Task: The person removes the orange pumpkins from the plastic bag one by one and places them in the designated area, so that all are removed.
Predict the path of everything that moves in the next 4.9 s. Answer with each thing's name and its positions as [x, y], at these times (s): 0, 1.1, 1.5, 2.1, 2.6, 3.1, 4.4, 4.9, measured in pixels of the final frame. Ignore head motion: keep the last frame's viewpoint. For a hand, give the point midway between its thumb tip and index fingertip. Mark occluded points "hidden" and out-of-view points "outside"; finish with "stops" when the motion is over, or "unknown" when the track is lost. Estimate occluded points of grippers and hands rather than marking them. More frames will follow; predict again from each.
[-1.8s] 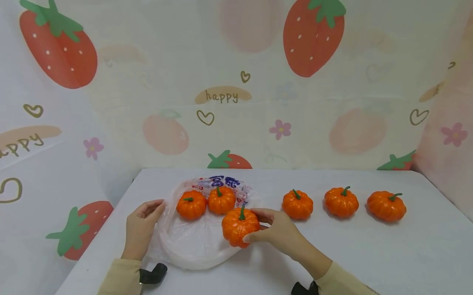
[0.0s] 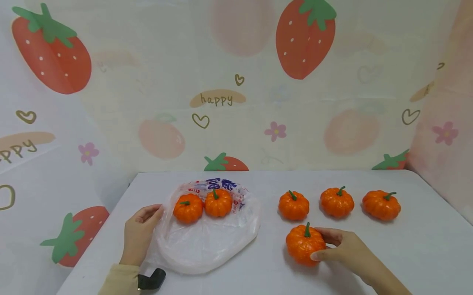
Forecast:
right hand: [303, 233] [307, 236] [308, 237] [310, 226] [271, 219] [229, 206] [215, 192] [217, 197]

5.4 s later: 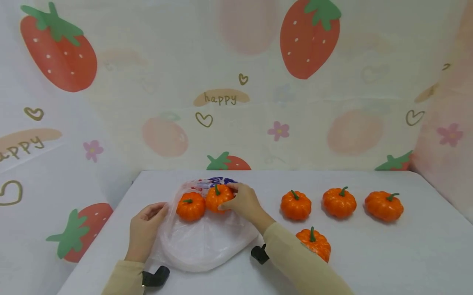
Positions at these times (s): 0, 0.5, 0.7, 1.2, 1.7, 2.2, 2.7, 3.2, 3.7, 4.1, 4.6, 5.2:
orange toy pumpkin: [220, 199] [227, 209] [233, 215] [260, 219] [290, 225] [324, 226] [350, 232] [357, 240] [362, 243] stops
right hand: [221, 192] [229, 200] [236, 206] [261, 211] [291, 217] [323, 217] [348, 222] [354, 229] [356, 233] unknown

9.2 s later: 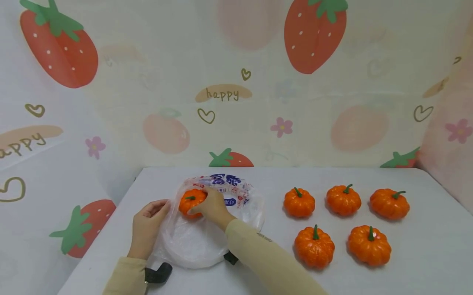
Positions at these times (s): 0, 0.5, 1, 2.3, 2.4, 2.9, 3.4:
orange toy pumpkin: [194, 204] [200, 203] [218, 204] [283, 203] [290, 202] [327, 204] hidden
right hand: [195, 195] [202, 195] [218, 196] [280, 194] [287, 193] [323, 196] unknown

